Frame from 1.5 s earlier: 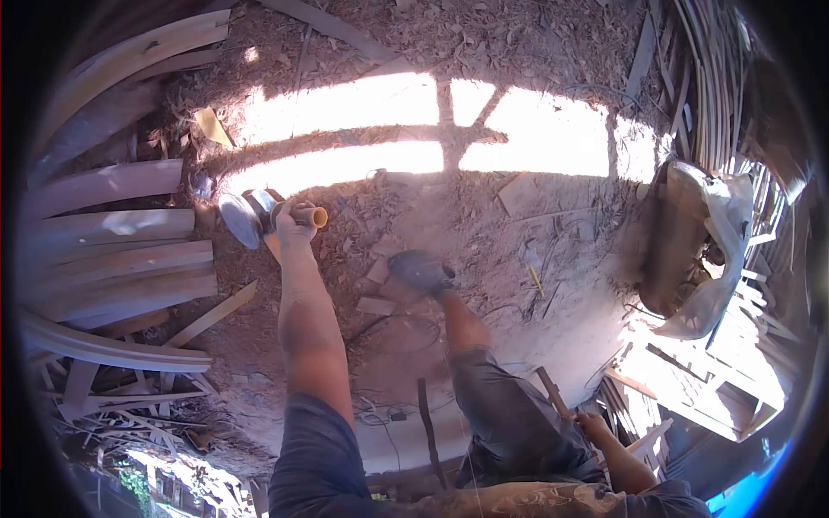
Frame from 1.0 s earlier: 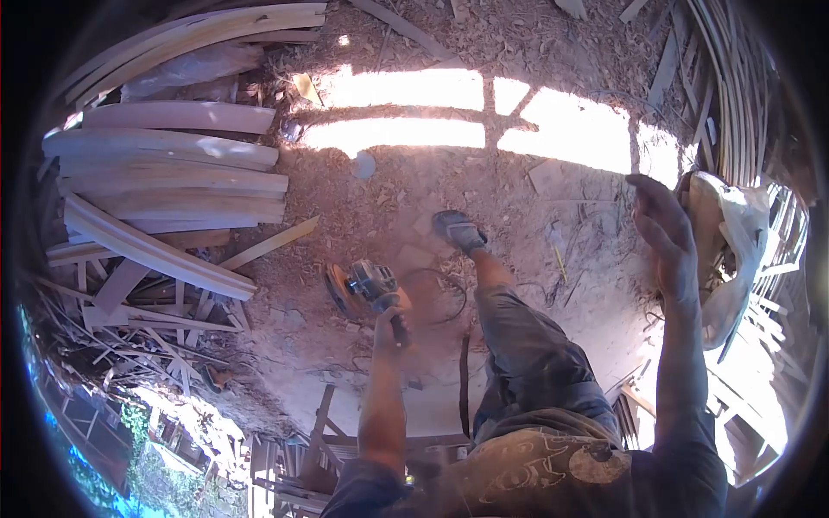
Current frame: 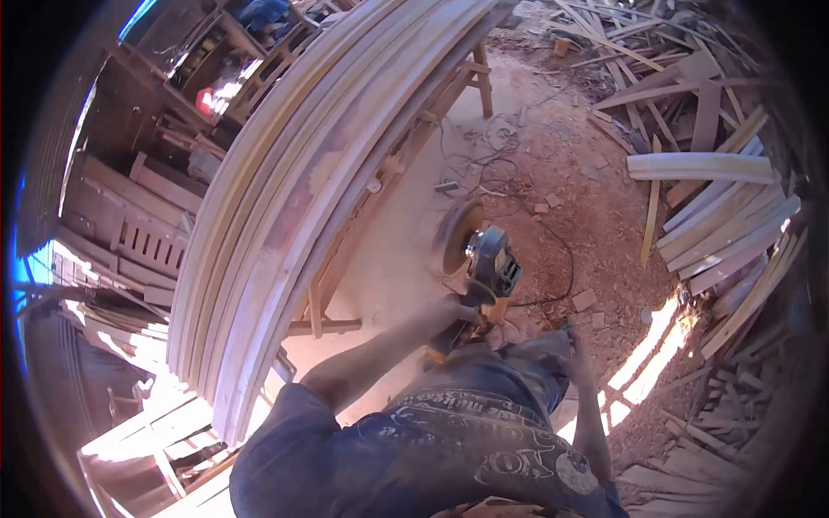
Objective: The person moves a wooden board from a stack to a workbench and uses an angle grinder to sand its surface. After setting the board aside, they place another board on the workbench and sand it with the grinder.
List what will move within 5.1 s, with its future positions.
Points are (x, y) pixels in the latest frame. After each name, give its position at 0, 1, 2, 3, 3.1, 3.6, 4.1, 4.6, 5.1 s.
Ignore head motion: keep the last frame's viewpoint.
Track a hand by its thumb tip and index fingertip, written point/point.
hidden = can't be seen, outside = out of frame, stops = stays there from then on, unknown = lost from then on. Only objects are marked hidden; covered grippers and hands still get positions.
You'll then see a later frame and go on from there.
orange and grey angle grinder: (487, 275) (307, 393) (267, 325) (214, 430) (214, 438) (238, 379) (226, 404) (210, 429) (225, 405)
left hand: (480, 319)/(483, 322) (296, 430)/(299, 427) (243, 338)/(245, 335) (218, 446)/(216, 446) (217, 451)/(216, 452) (223, 383)/(224, 379) (214, 419)/(211, 415) (213, 441)/(212, 439) (210, 409)/(209, 407)
right hand: (553, 352)/(572, 334) (368, 403)/(387, 408) (306, 355)/(325, 357) (221, 436)/(230, 436) (216, 442)/(225, 437) (271, 414)/(285, 411) (258, 425)/(268, 423) (215, 440)/(223, 431) (269, 438)/(280, 444)

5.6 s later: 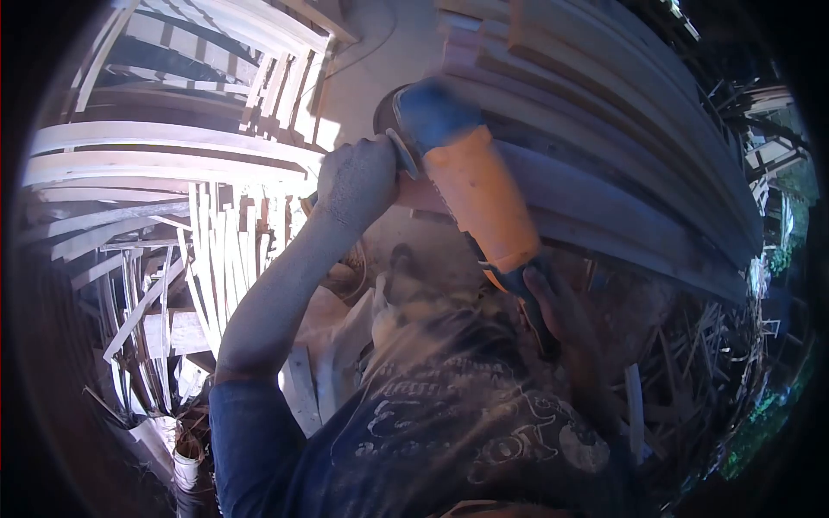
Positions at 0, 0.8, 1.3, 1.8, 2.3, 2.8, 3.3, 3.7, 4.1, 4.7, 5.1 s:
orange and grey angle grinder: (474, 188) (680, 301) (596, 234) (496, 230) (654, 312) (596, 252) (511, 213) (658, 297) (589, 237) (537, 212) (677, 283)
left hand: (389, 171)/(379, 161) (675, 253)/(675, 247) (541, 197)/(539, 184) (434, 229)/(422, 221) (648, 273)/(646, 270) (547, 210)/(542, 203) (445, 200)/(434, 196) (652, 251)/(653, 242) (531, 201)/(527, 185) (477, 202)/(463, 194) (667, 258)/(663, 249)
right hand: (526, 273)/(519, 266) (664, 348)/(651, 348) (610, 312)/(602, 302) (557, 303)/(551, 281) (644, 359)/(633, 356) (600, 321)/(586, 317) (569, 283)/(556, 278) (644, 356)/(626, 355) (607, 312)/(586, 314) (583, 286)/(582, 257) (674, 342)/(667, 336)

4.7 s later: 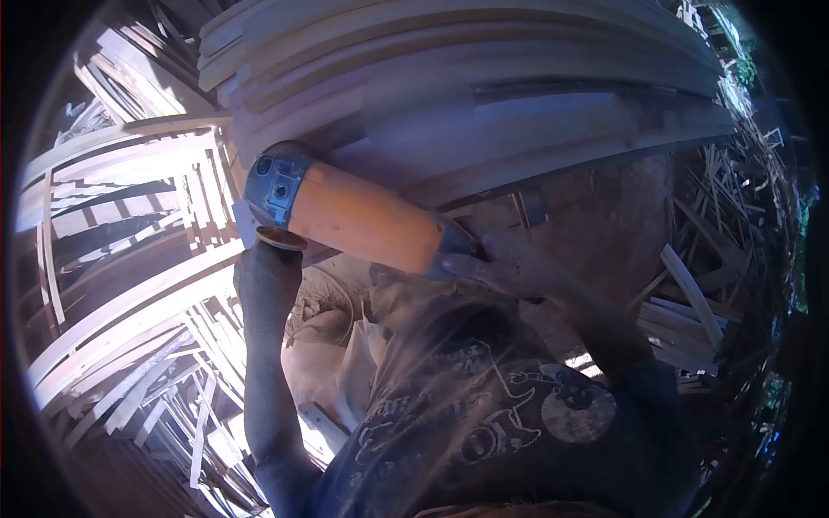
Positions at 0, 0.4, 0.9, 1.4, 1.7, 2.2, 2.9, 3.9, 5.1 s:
orange and grey angle grinder: (352, 214) (631, 157) (683, 167) (430, 188) (443, 178) (673, 182) (595, 166) (688, 181) (683, 173)
left hand: (296, 245)/(283, 245) (594, 138)/(583, 132) (651, 133)/(651, 126) (363, 212)/(352, 218) (382, 214)/(362, 232) (656, 164)/(652, 159) (539, 176)/(533, 167) (672, 157)/(668, 154) (664, 164)/(660, 161)
right hand: (449, 257)/(449, 217) (668, 226)/(658, 222) (700, 213)/(683, 225) (525, 225)/(509, 206) (546, 209)/(532, 192) (695, 240)/(683, 242) (646, 214)/(628, 211) (702, 230)/(690, 233) (705, 218)/(693, 213)

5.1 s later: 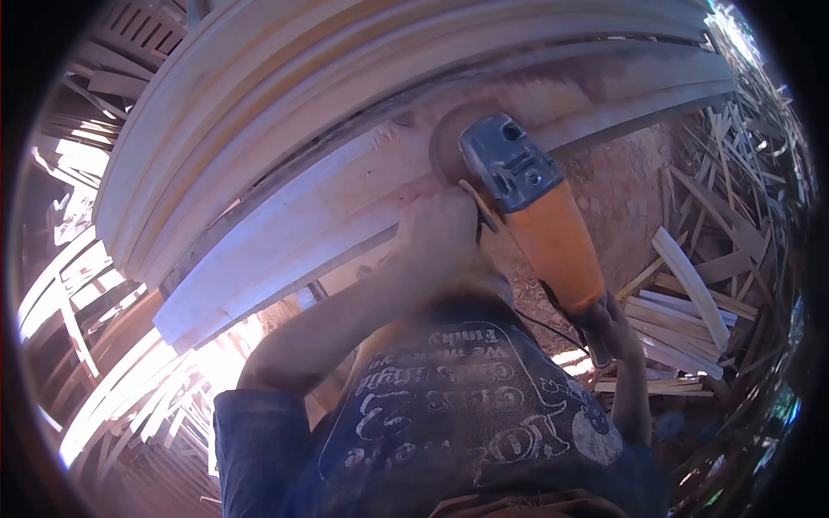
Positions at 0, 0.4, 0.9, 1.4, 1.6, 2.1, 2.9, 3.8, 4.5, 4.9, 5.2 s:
orange and grey angle grinder: (544, 224) (665, 174) (439, 231) (312, 265) (383, 225) (671, 161) (313, 246) (601, 138) (356, 207) (639, 141) (666, 146)
left hand: (466, 232)/(461, 226) (619, 128)/(620, 120) (353, 251)/(344, 242) (274, 287)/(265, 288) (328, 251)/(319, 249) (629, 118)/(624, 111) (283, 287)/(274, 292) (522, 116)/(517, 107) (304, 249)/(300, 242) (586, 114)/(579, 112) (614, 100)/(610, 94)
right hand: (591, 302)/(585, 279) (686, 232)/(659, 250) (524, 298)/(517, 276) (390, 315)/(408, 265) (483, 286)/(488, 243) (694, 224)/(666, 239) (410, 261)/(416, 223) (658, 206)/(633, 231) (464, 229)/(461, 204) (688, 209)/(665, 221) (697, 206)/(671, 222)

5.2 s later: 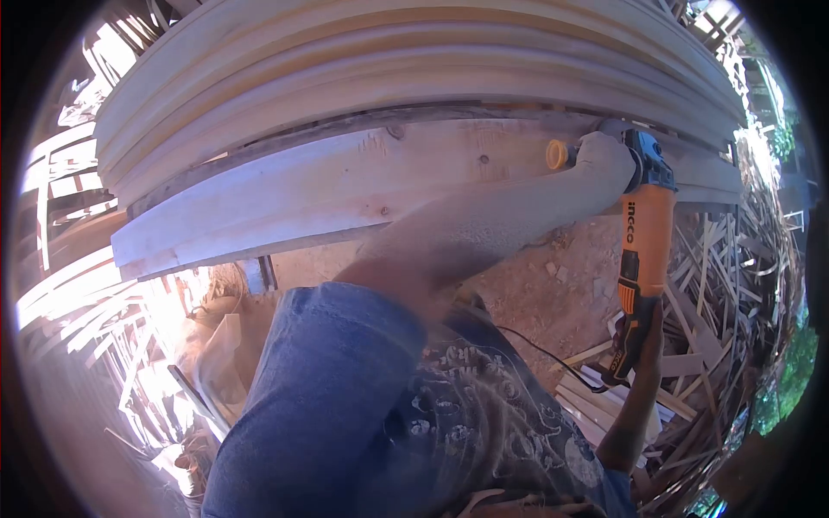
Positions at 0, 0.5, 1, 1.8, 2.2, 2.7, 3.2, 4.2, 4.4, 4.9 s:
orange and grey angle grinder: (645, 236) (298, 228) (432, 246) (459, 235) (285, 252) (567, 280) (680, 250) (455, 193) (583, 197) (722, 225)
left hand: (607, 178)/(606, 171) (241, 241)/(233, 238) (360, 258)/(352, 248) (367, 226)/(359, 210) (240, 270)/(233, 269) (514, 250)/(514, 243) (666, 193)/(665, 187) (386, 213)/(362, 230) (537, 197)/(515, 192) (709, 191)/(705, 187)
right hand: (658, 301)/(627, 309) (367, 279)/(385, 248) (507, 322)/(504, 296) (519, 317)/(501, 312) (358, 306)/(382, 273) (570, 365)/(566, 356) (685, 297)/(658, 304) (556, 258)/(542, 228) (641, 263)/(624, 244) (730, 269)/(714, 277)

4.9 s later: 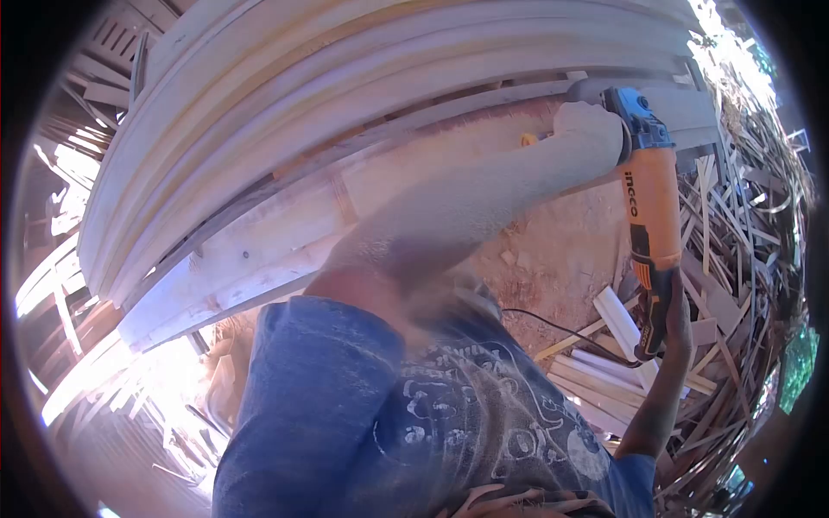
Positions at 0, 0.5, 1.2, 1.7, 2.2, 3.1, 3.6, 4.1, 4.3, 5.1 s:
orange and grey angle grinder: (649, 201) (326, 245) (301, 274) (664, 210) (427, 209) (567, 187) (570, 181) (239, 270) (230, 278) (683, 199)
left hand: (601, 153)/(597, 148) (275, 261)/(275, 255) (267, 302)/(260, 304) (619, 153)/(617, 151) (342, 222)/(338, 214) (493, 179)/(487, 173) (486, 158)/(478, 151) (218, 293)/(215, 298) (215, 308)/(211, 310) (644, 141)/(642, 133)
right hand: (678, 268)/(651, 282) (401, 308)/(419, 265) (393, 323)/(408, 273) (676, 286)/(652, 290) (514, 285)/(517, 255) (631, 272)/(611, 263) (625, 269)/(601, 264) (296, 308)/(312, 273) (288, 313)/(306, 275) (699, 261)/(675, 271)

